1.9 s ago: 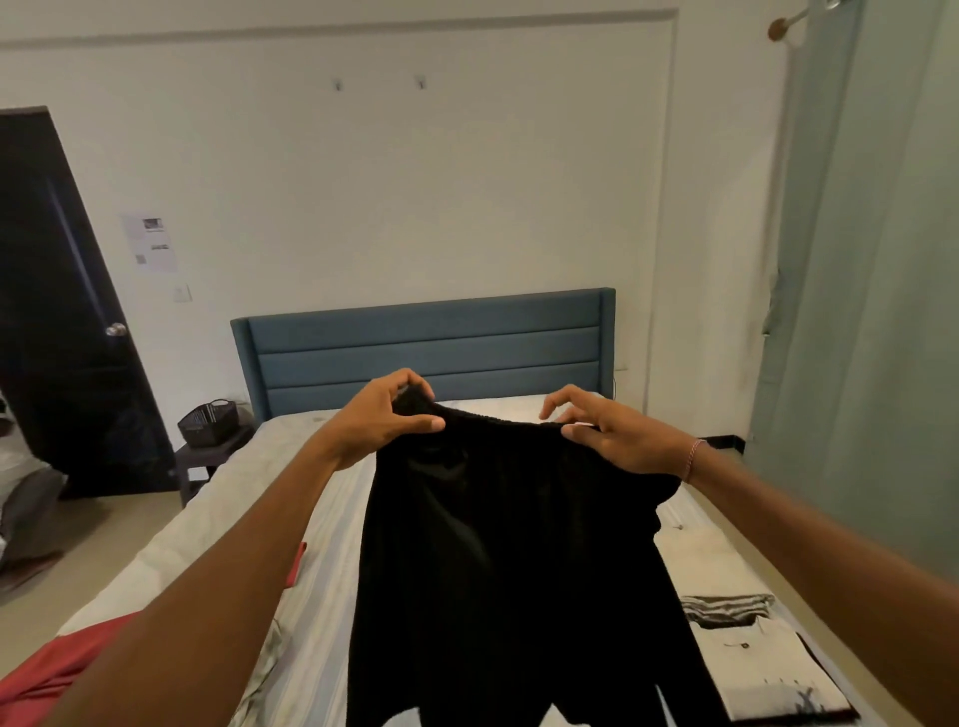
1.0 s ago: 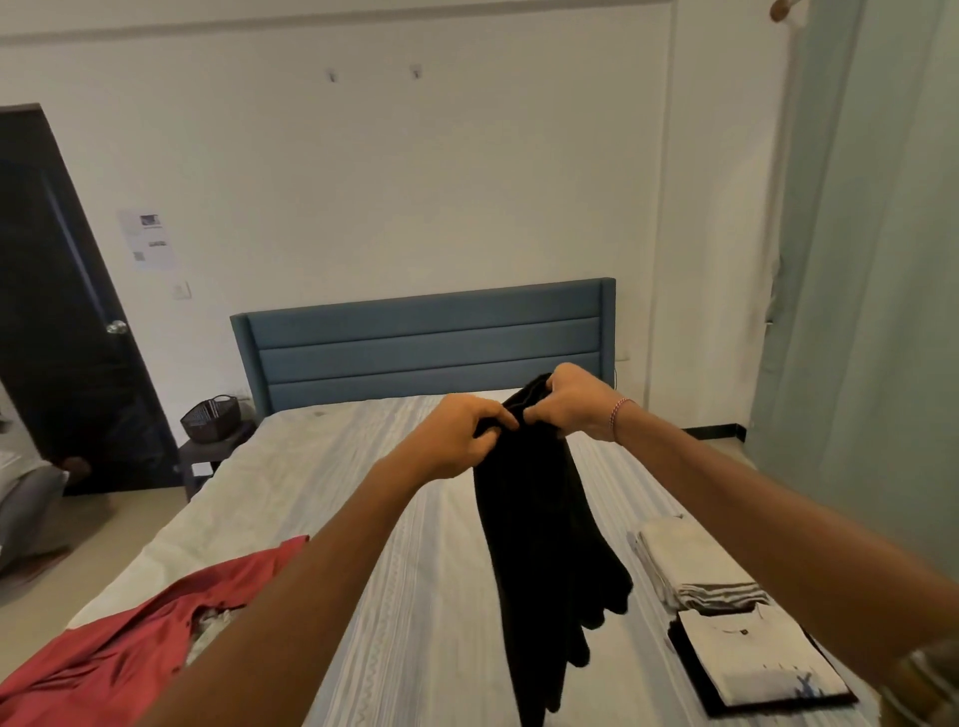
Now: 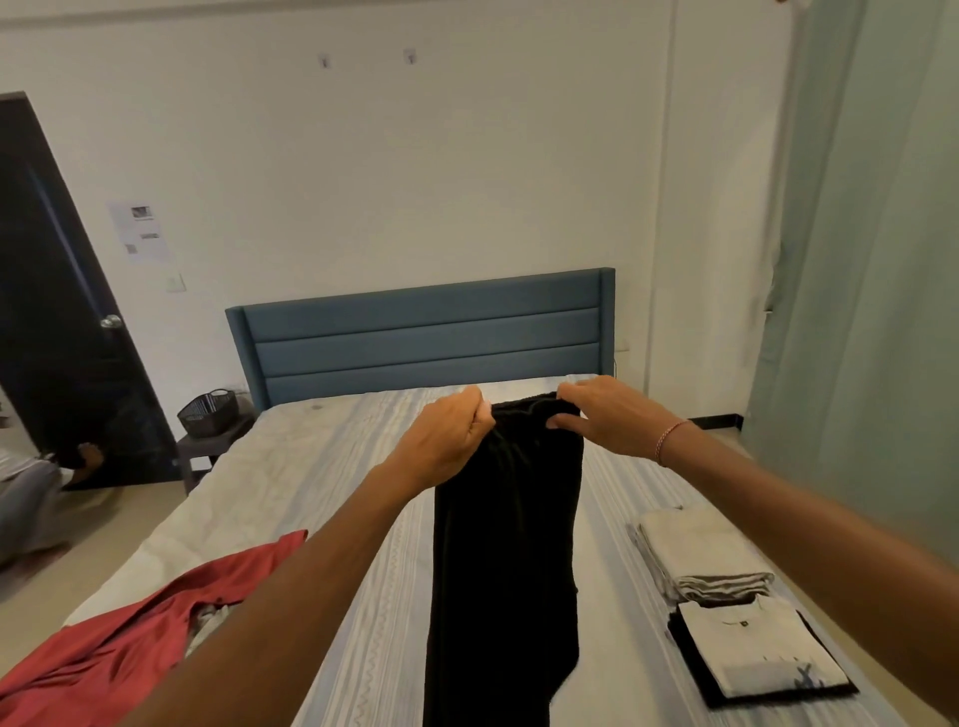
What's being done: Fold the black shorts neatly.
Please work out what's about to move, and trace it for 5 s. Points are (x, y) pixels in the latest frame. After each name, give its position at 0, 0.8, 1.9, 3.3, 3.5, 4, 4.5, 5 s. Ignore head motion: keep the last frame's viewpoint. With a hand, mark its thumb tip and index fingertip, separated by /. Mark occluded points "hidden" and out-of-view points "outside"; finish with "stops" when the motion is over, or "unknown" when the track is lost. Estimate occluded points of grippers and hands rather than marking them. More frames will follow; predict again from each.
black shorts: (505, 555) (530, 545) (441, 535) (374, 577) (372, 555) (408, 594) (493, 623) outside
left hand: (485, 403)/(470, 426) (479, 421)/(469, 405) (456, 338)/(440, 338) (387, 373)/(373, 375) (390, 373)/(377, 374) (413, 377)/(392, 378) (352, 505)/(337, 523) (422, 638)/(414, 679)
right hand: (550, 416)/(562, 415) (524, 393)/(522, 384) (548, 559)/(550, 558) (533, 558)/(545, 589) (533, 530)/(533, 546) (504, 553)/(478, 582) (606, 530)/(625, 570) (611, 569)/(652, 600)

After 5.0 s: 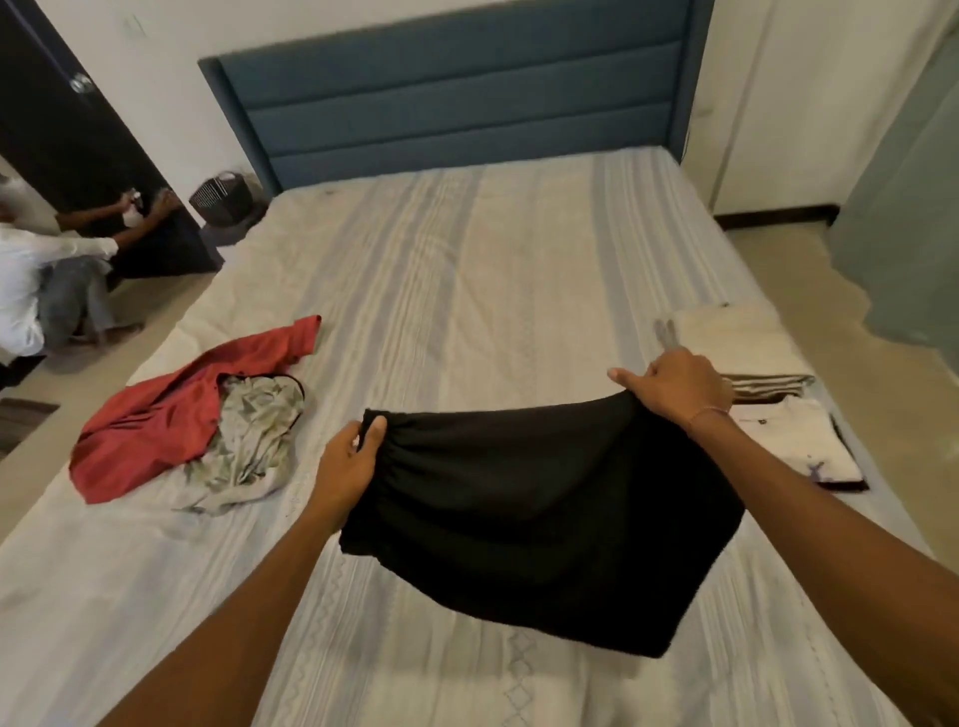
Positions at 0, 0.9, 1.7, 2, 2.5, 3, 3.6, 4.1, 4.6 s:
black shorts: (547, 517) (499, 549) (505, 558) (500, 556) (483, 559) (496, 564) (520, 550) (547, 549) (543, 552)
left hand: (383, 418)/(379, 452) (380, 498)/(365, 516) (449, 490)/(446, 468) (447, 490)/(447, 482) (452, 509)/(436, 492) (483, 537)/(487, 501) (552, 581)/(556, 535) (603, 571)/(601, 533) (611, 573)/(598, 533)
right hand: (609, 363)/(652, 397) (573, 472)/(603, 474) (521, 465)/(530, 441) (520, 472)/(523, 464) (501, 521)/(522, 522) (566, 531)/(615, 532) (618, 517)/(628, 523) (648, 555)/(667, 566) (644, 523)/(656, 539)

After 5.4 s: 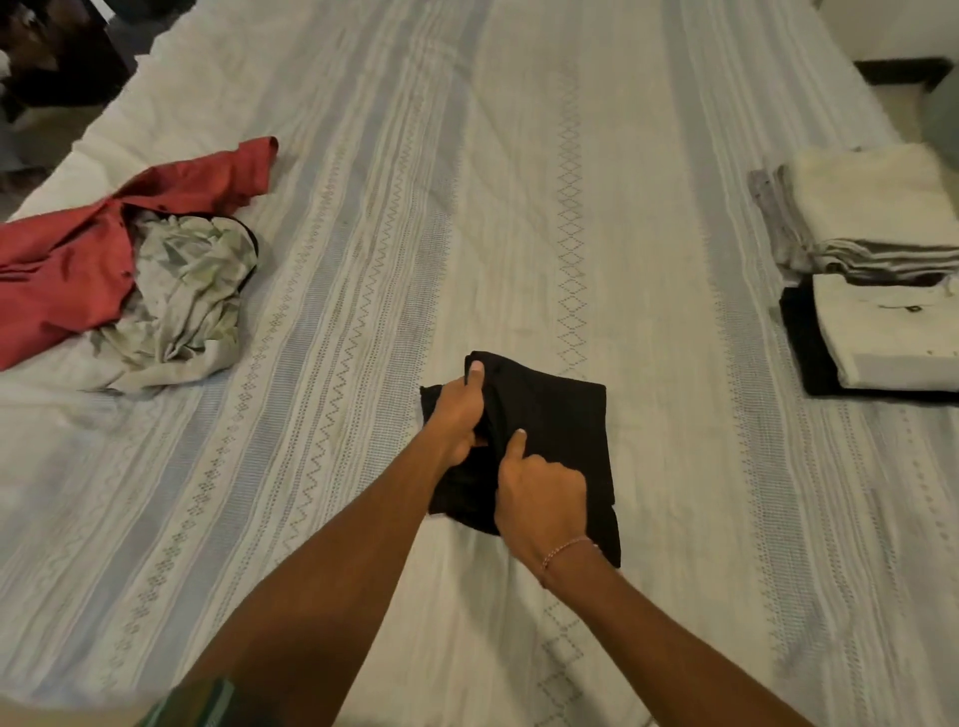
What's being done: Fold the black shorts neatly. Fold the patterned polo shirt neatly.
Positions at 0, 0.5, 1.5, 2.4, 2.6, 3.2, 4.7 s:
black shorts: (536, 450) (523, 470) (575, 430) (846, 243) (837, 233) (796, 267) (834, 210)
left hand: (475, 362)/(491, 376) (449, 385)/(436, 399) (525, 329)/(515, 343) (889, 106)/(850, 134) (864, 115)/(825, 140) (863, 213)/(839, 170) (784, 74)/outside
right hand: (497, 475)/(520, 411) (409, 484)/(420, 466) (676, 366)/(672, 377) outside outside (861, 203)/(869, 173) (834, 103)/outside

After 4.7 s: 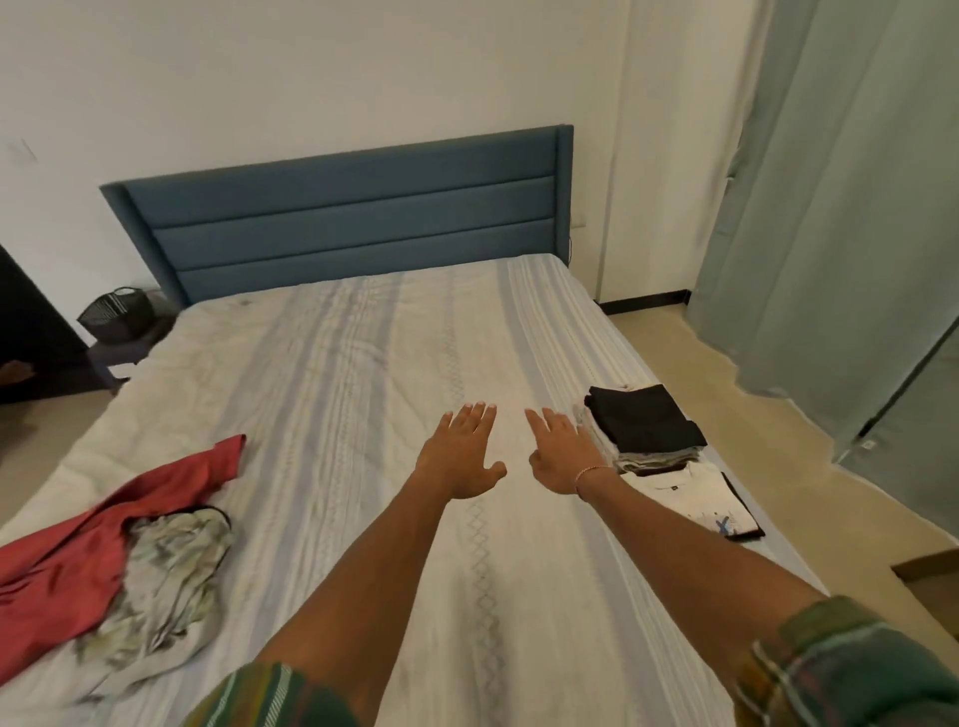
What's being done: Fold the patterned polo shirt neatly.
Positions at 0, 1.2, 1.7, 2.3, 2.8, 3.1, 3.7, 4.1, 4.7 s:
patterned polo shirt: (162, 592) (162, 592) (162, 592) (162, 592) (162, 592) (155, 567) (151, 578) (197, 594) (333, 528)
left hand: (504, 457)/(489, 400) (264, 595)/(228, 529) (95, 645)/(75, 599) (92, 681)/(92, 650) (98, 700)/(97, 679) (110, 653)/(90, 618) (59, 557)/(13, 554) (20, 460)/(9, 466) (151, 459)/(139, 460)
right hand: (534, 452)/(532, 407) (311, 539)/(312, 506) (202, 569)/(213, 538) (195, 640)/(186, 641) (180, 664)/(182, 651) (141, 624)/(141, 617) (132, 495)/(133, 491) (191, 425)/(196, 430) (371, 340)/(376, 359)

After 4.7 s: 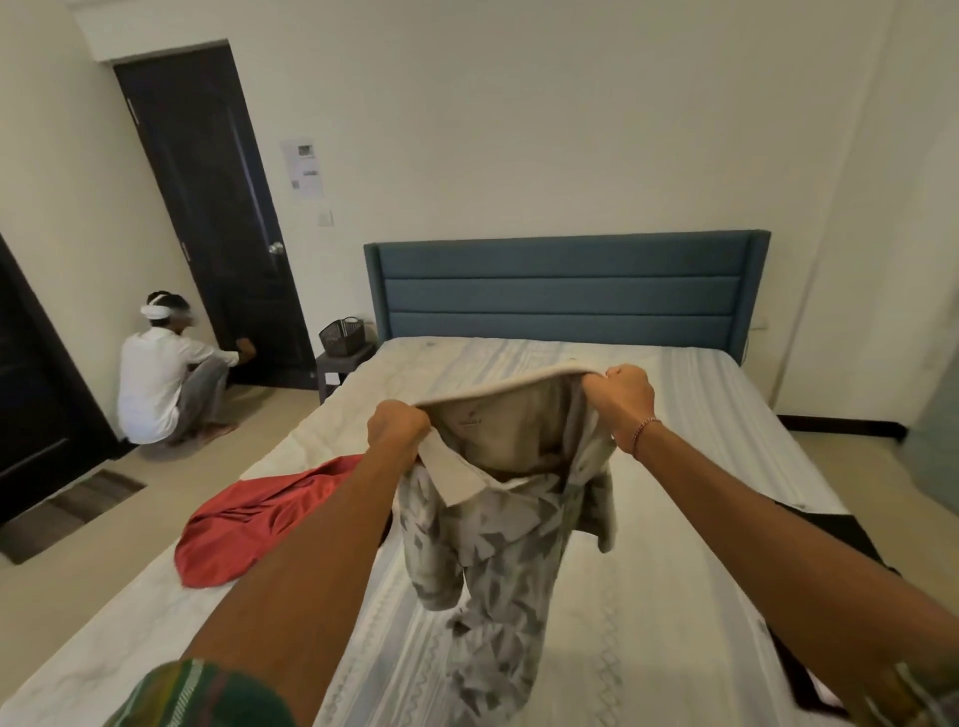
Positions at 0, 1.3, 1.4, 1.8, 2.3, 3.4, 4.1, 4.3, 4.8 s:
patterned polo shirt: (506, 532) (561, 553) (550, 555) (546, 584) (585, 622) (631, 623) (646, 682) (642, 672) (646, 668)
left hand: (419, 430)/(409, 430) (533, 359)/(530, 314) (521, 381)/(519, 316) (445, 343)/(432, 313) (501, 385)/(464, 406) (591, 461)/(564, 442) (613, 597)/(621, 607) (614, 580)/(617, 543) (629, 577)/(629, 577)
right hand: (590, 381)/(593, 396) (659, 360)/(649, 342) (654, 378)/(644, 334) (666, 424)/(726, 371) (810, 452)/(873, 439) (702, 477)/(715, 460) (641, 600)/(640, 596) (627, 583)/(631, 571) (639, 578)/(639, 578)

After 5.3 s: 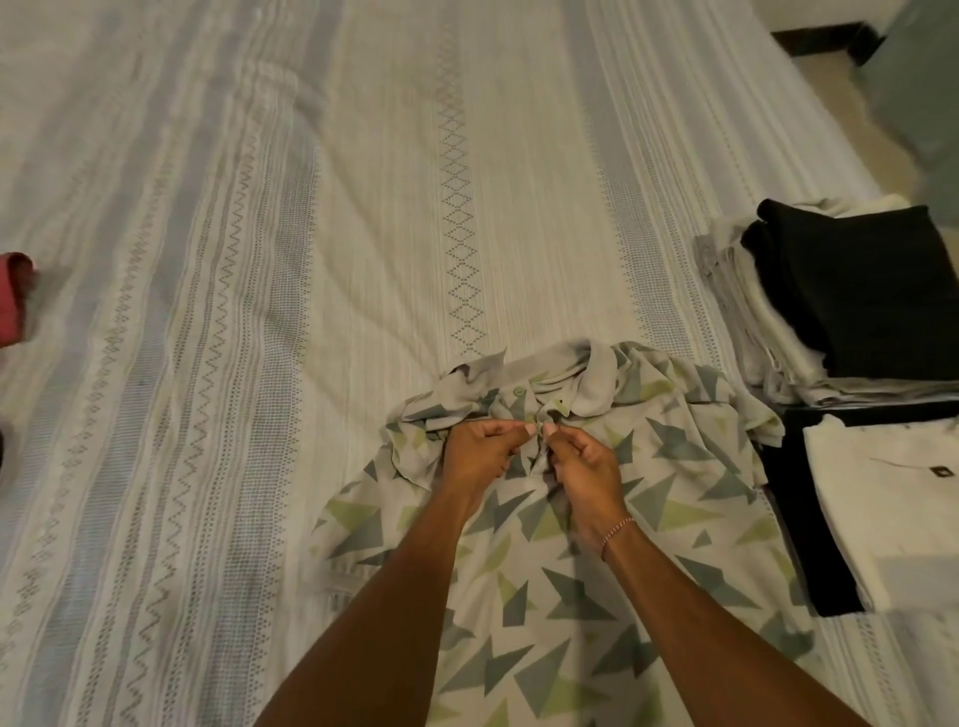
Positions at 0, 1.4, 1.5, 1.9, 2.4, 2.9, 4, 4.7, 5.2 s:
patterned polo shirt: (557, 555) (551, 548) (551, 548) (553, 549) (554, 550) (557, 532) stops
left hand: (531, 427)/(530, 429) (534, 430)/(531, 435) (531, 429)/(530, 436) (531, 434)/(528, 439) (509, 416)/(515, 435) (513, 396)/(504, 382) (506, 395)/(511, 392) (518, 395)/(512, 389) (523, 396)/(515, 394)
right hand: (548, 426)/(537, 433) (538, 431)/(538, 429) (541, 430)/(537, 432) (542, 431)/(535, 435) (553, 432)/(547, 431) (532, 406)/(532, 386) (528, 394)/(532, 382) (527, 389)/(525, 384) (531, 385)/(533, 399)

